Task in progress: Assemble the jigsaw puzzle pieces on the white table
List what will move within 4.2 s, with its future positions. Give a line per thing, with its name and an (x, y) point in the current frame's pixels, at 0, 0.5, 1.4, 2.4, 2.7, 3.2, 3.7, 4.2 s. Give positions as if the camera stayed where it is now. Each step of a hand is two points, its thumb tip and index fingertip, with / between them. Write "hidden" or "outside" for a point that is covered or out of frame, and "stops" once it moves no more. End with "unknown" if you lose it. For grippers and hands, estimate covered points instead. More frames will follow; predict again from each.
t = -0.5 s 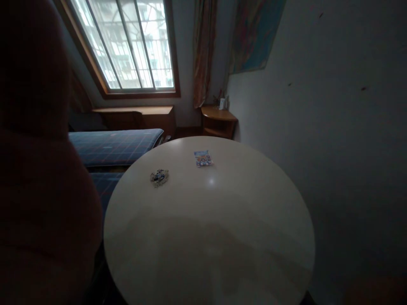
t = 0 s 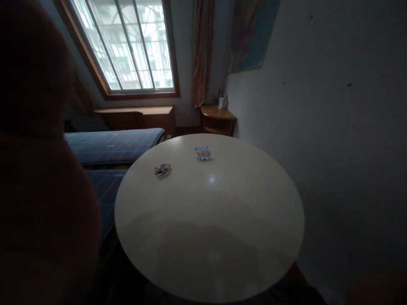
pile of jigsaw pieces: (163, 171) (163, 171) (163, 171) (163, 171) (163, 171) (170, 169) (178, 166) hidden

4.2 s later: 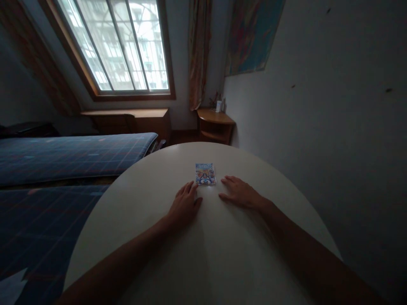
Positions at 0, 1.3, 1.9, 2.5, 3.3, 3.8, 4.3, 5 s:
pile of jigsaw pieces: hidden (194, 200) (195, 200) (195, 200) (192, 201) (194, 200) (190, 193) (191, 195)
left hand: (200, 198)/(199, 186) (198, 195)/(199, 196) (195, 191)/(195, 194) (196, 194)/(196, 195) (198, 199)/(200, 196) (197, 204)/(198, 196) (188, 195)/(190, 189) (187, 188)/(187, 189)
right hand: (220, 193)/(221, 181) (203, 196)/(200, 197) (209, 194)/(204, 190) (213, 199)/(209, 195) (210, 196)/(203, 192) (212, 200)/(206, 200) (200, 203)/(196, 201) (211, 191)/(208, 189)

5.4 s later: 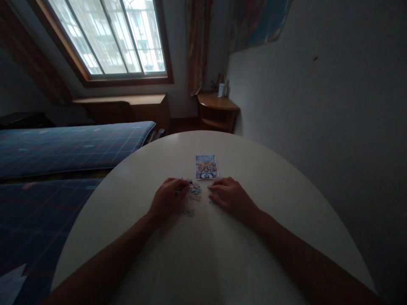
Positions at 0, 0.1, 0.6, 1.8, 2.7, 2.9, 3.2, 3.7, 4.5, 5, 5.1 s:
left hand: (187, 187)/(188, 185) (187, 187)/(188, 185) (191, 191)/(193, 191) (182, 204)/(184, 206) (172, 209)/(174, 211) (171, 209)/(172, 213) (173, 210)/(172, 213) (183, 205)/(183, 206) (196, 204)/(196, 206) (199, 215)/(200, 209) (201, 218)/(203, 214)
right hand: (211, 194)/(209, 188) (211, 198)/(207, 190) (200, 200)/(199, 190) (200, 205)/(197, 203) (198, 216)/(199, 217) (199, 212)/(197, 212) (197, 218)/(197, 214) (203, 216)/(201, 214) (204, 210)/(201, 202) (213, 201)/(213, 196) (212, 203)/(213, 199)

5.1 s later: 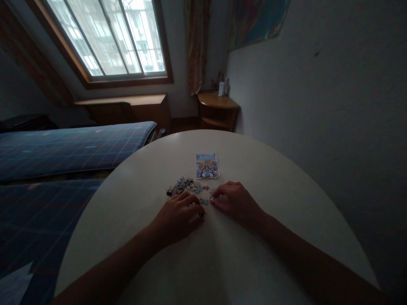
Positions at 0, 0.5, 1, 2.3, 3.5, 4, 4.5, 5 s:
left hand: (202, 217)/(205, 213) (190, 206)/(194, 205) (185, 189)/(189, 183) (178, 187)/(182, 187) (185, 187)/(187, 181) (188, 190)/(191, 189) (185, 188)/(187, 189) (190, 188)/(191, 189)
right hand: (213, 202)/(214, 198) (211, 209)/(214, 207) (207, 197)/(205, 195) (203, 182)/(203, 182) (209, 181)/(206, 182) (218, 183)/(214, 182) (221, 185)/(217, 184) (200, 199)/(199, 187)

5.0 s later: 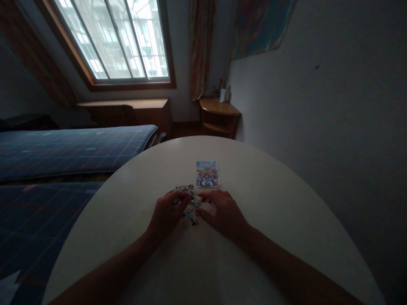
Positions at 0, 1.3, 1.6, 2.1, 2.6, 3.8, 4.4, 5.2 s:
dark blue and white jigsaw piece: hidden (217, 191) (226, 190) (230, 191) stops
left hand: (189, 197)/(189, 198) (183, 195)/(185, 187) (178, 192)/(178, 189) (178, 192)/(178, 193) (195, 204)/(194, 204) (194, 202)/(188, 200) (187, 201)/(188, 192) (180, 197)/(182, 197)
right hand: (198, 209)/(199, 196) (215, 194)/(214, 187) (226, 190)/(226, 187) (220, 192)/(219, 189) (198, 206)/(196, 204) (199, 213)/(196, 199) (218, 197)/(214, 190) (230, 195)/(227, 189)

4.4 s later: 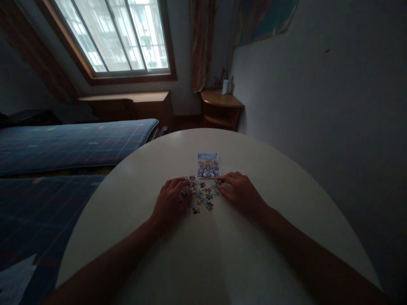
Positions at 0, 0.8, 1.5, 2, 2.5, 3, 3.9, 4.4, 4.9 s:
left hand: (189, 192)/(190, 183) (182, 188)/(184, 188) (185, 193)/(185, 195) (173, 188)/(174, 188) (177, 190)/(177, 191) (179, 195)/(180, 197) (184, 196)/(184, 197) (184, 198)/(184, 200) (186, 212)/(184, 212)
right hand: (219, 188)/(215, 181) (231, 186)/(229, 181) (195, 193)/(194, 190) (195, 191)/(194, 192) (193, 193)/(191, 195) (197, 198)/(198, 193) (199, 197)/(201, 196) (201, 198)/(199, 197) (204, 194)/(202, 190)

